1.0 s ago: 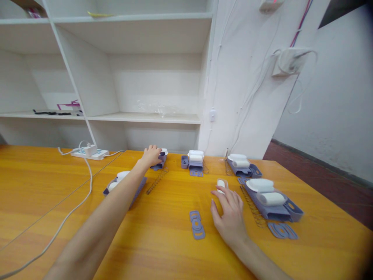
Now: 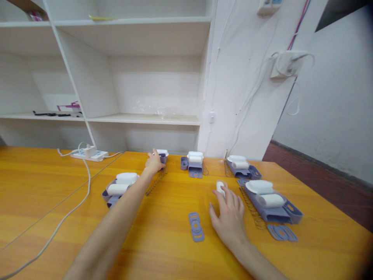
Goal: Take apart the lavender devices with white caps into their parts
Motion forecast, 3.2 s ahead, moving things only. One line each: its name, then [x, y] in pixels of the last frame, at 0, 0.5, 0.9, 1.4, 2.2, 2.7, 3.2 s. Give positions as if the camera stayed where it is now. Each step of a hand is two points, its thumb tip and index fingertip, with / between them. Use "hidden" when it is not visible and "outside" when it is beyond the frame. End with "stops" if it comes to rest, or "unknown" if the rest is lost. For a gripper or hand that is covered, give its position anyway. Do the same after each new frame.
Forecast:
white cylinder with clear cover: [221, 187] [220, 188] [209, 189] [196, 190] stops
left hand: [165, 166]/[156, 149] [173, 161]/[163, 147] [204, 207]/[209, 189] [185, 170]/[181, 162] [151, 157]/[149, 155] [152, 161]/[149, 159] unknown
right hand: [215, 204]/[214, 192] [213, 206]/[212, 195] [207, 210]/[202, 192] [207, 212]/[198, 200] stops

